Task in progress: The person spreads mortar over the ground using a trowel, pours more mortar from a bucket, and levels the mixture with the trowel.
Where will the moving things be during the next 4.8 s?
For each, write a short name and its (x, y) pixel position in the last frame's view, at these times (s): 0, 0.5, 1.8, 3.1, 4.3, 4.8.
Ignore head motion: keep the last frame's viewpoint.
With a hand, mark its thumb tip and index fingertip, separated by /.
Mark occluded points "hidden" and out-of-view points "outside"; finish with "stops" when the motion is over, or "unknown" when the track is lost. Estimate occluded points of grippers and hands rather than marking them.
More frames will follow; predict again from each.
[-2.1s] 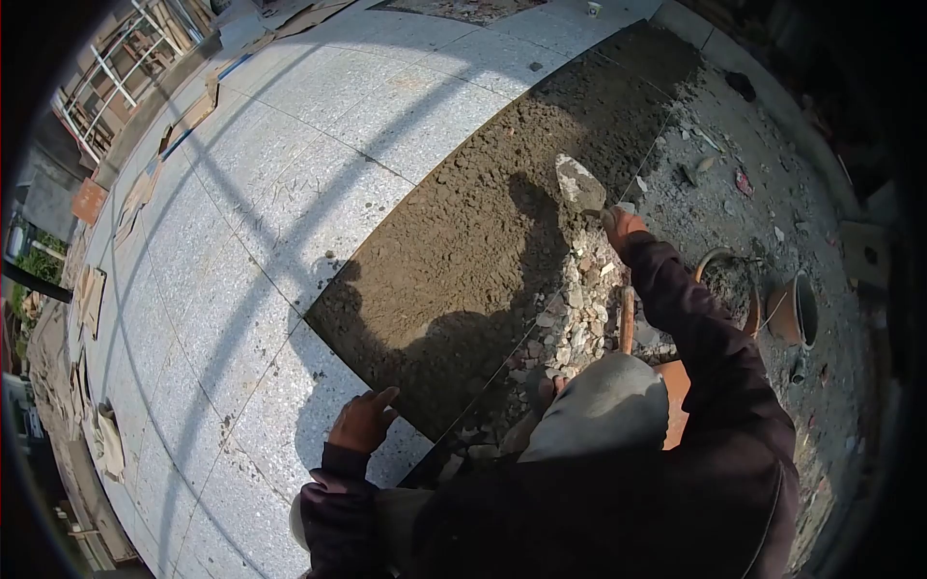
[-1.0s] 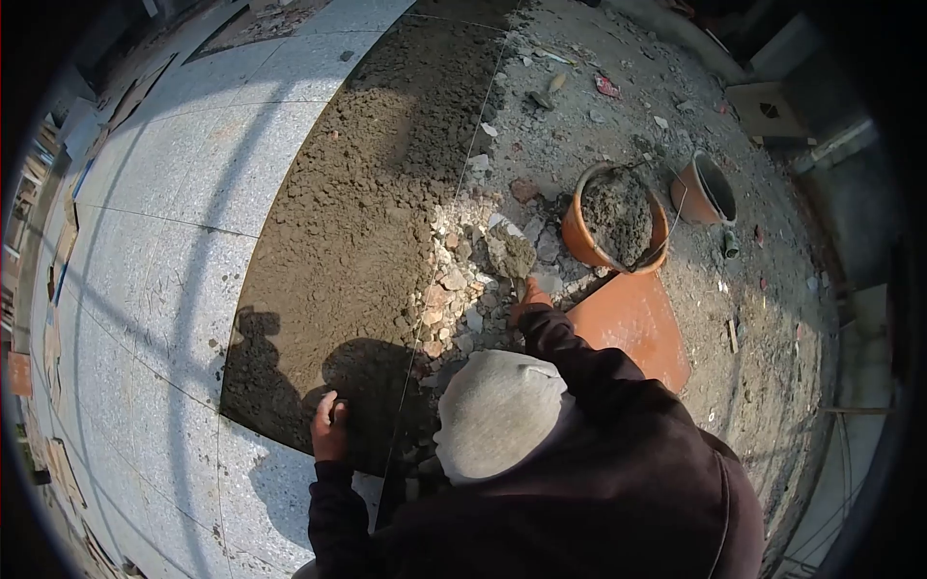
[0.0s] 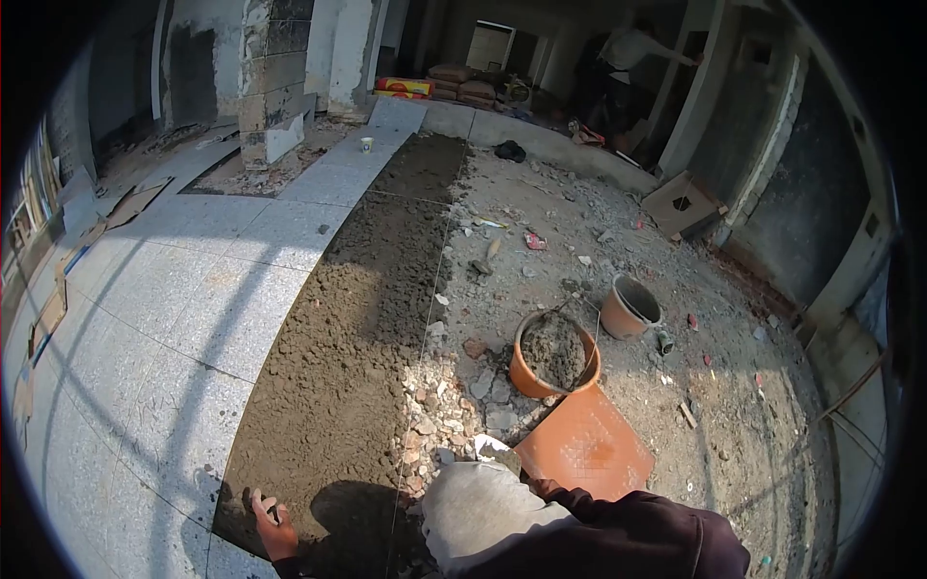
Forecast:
metal trowel with wooden handle: (501, 459) hidden (482, 424) stops
orange bucket with wire handle: (555, 356) hidden (523, 346) (303, 467) (459, 290) (579, 305)
left hand: (284, 509)/(262, 490) (347, 512)/(340, 506) (417, 525)/(404, 514) (260, 488)/(259, 480) (345, 382)/(317, 367) (280, 546)/(260, 529)
right hand: (528, 496)/(531, 482) (428, 455)/(425, 446) (543, 291)/(545, 304) (330, 414)/(345, 414) (535, 234)/(548, 240) (559, 320)/(560, 306)

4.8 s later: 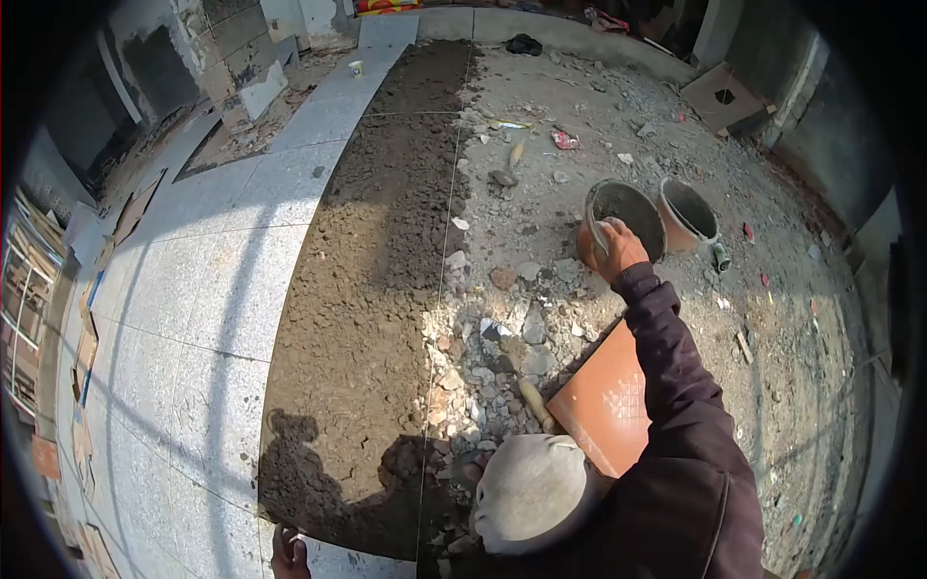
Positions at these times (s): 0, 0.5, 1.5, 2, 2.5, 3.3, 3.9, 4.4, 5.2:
metal trowel with wooden handle: (516, 369) (511, 360) (363, 420) (325, 397) (346, 447) (351, 385) (347, 459) (320, 487) (288, 489)
orange bucket with wire handle: (621, 227) (573, 258) stops
left hand: (302, 543)/(285, 526) (316, 578)/(300, 566) outside outside outside outside outside outside outside
right hand: (595, 254)/(596, 235) (540, 406)/(543, 396) (373, 424)/(365, 407) (317, 406)/(326, 404) (356, 446)/(354, 436) (355, 366)/(357, 358) (354, 477)/(368, 476) (328, 495)/(331, 474) (291, 488)/(289, 476)

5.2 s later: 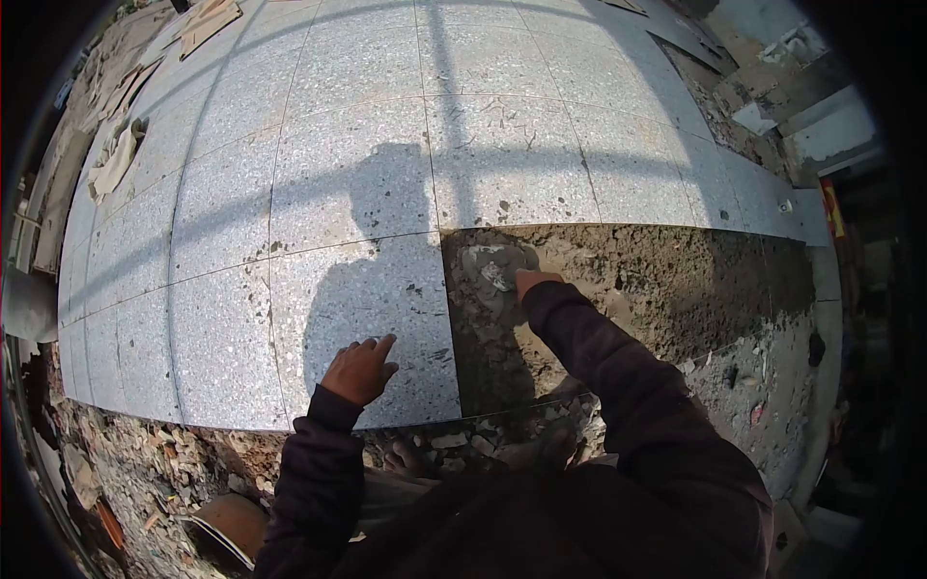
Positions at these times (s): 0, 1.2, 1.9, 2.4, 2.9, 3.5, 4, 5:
metal trowel with wooden handle: (500, 272) (568, 298) (559, 361) (622, 355) (585, 377) (580, 358) (551, 375) (572, 328)
left hand: (393, 368)/(391, 339) (412, 384)/(418, 349) (427, 365)/(440, 338) (414, 367)/(443, 338) (296, 338)/(301, 313) (494, 390)/(491, 347) (463, 414)/(464, 372) (463, 421)/(464, 384)
right hand: (524, 287)/(528, 278) (570, 311)/(579, 307) (586, 381)/(582, 371) (646, 374)/(644, 365) (606, 399)/(608, 393) (590, 374)/(587, 386) (569, 385)/(574, 374) (592, 350)/(597, 348)

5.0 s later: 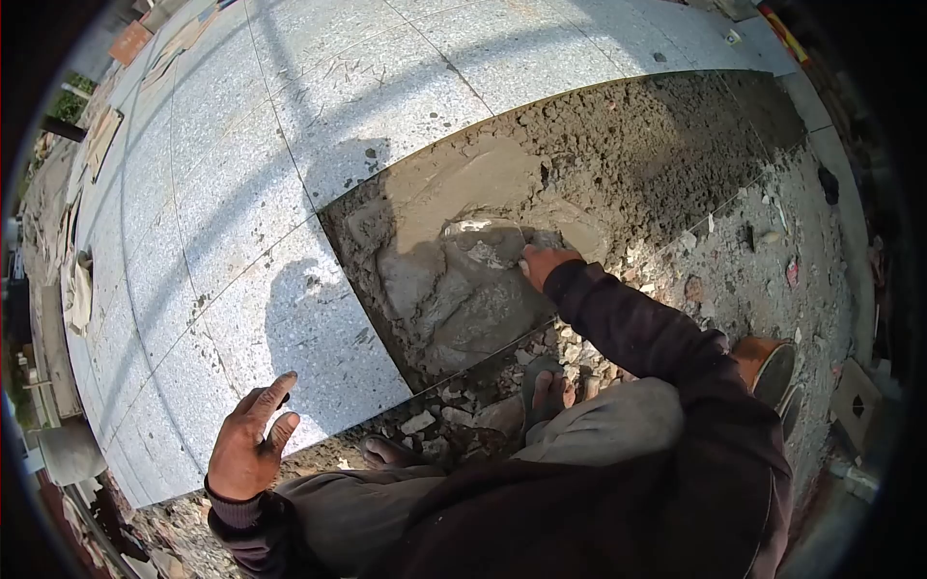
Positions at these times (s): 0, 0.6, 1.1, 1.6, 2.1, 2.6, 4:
metal trowel with wooden handle: (492, 249) (526, 197) (426, 246) (498, 302) (386, 268) (365, 230) (369, 224)
left hand: (297, 422)/(286, 379) (280, 437)/(271, 397) (292, 407)/(282, 363) (298, 427)/(285, 380) (315, 496)/(315, 457) (305, 524)/(301, 489) (317, 528)/(323, 497)
right hand: (528, 265)/(538, 259) (542, 198)/(555, 223) (444, 261)/(457, 264) (530, 309)/(536, 296) (416, 270)/(423, 259) (383, 232)/(395, 221) (388, 234)/(404, 224)

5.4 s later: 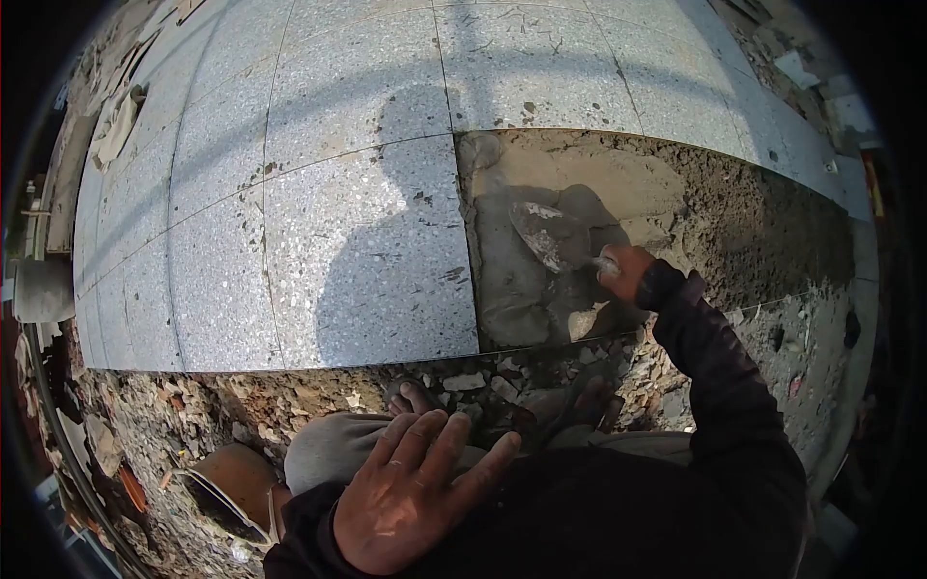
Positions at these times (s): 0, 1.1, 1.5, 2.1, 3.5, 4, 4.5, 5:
metal trowel with wooden handle: (559, 240) (509, 347) (498, 188) (544, 146) (661, 192) (549, 314) (577, 319) (611, 297)
left hand: (467, 482)/(518, 438) (448, 491)/(496, 464) (461, 502)/(514, 463) (499, 491)/(540, 458) (496, 479)/(539, 441) (451, 434)/(475, 389) (492, 409)/(530, 368) (415, 373)/(413, 317)
right hand: (598, 279)/(603, 262) (523, 400)/(537, 386) (511, 237)/(523, 227) (566, 155)/(576, 161) (659, 217)/(664, 217) (595, 340)/(587, 322) (622, 354)/(616, 326) (637, 339)/(634, 316)

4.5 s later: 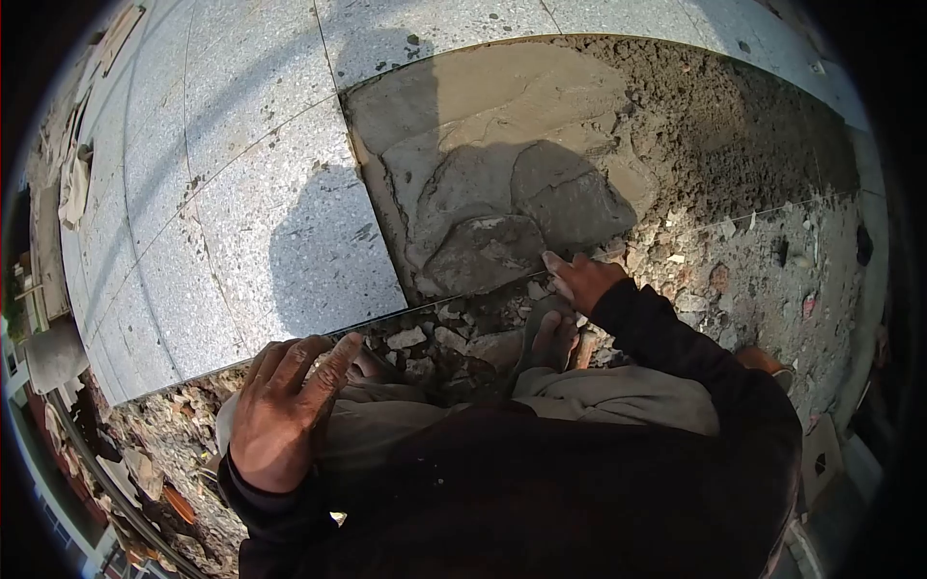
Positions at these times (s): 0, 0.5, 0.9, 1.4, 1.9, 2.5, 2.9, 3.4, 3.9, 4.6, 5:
metal trowel with wooden handle: (500, 255) (532, 223) (550, 176) (520, 263) (490, 268) (495, 269) (561, 202) (462, 266) (636, 190) (574, 99) (590, 127)
left hand: (324, 385)/(345, 339) (243, 360)/(226, 311) (221, 364)/(212, 330) (251, 361)/(246, 326) (266, 358)/(268, 314) (398, 346)/(401, 328) (408, 318)/(411, 305) (247, 355)/(235, 321) (241, 367)/(232, 338) (224, 343)/(222, 318) (221, 364)/(217, 342)
right hand: (564, 288)/(551, 256) (574, 269)/(567, 240) (577, 221)/(575, 200) (582, 301)/(570, 275) (560, 303)/(546, 278) (570, 293)/(556, 269) (604, 266)/(602, 239) (522, 293)/(498, 270) (647, 243)/(652, 225) (589, 129)/(585, 135) (624, 164)/(619, 145)

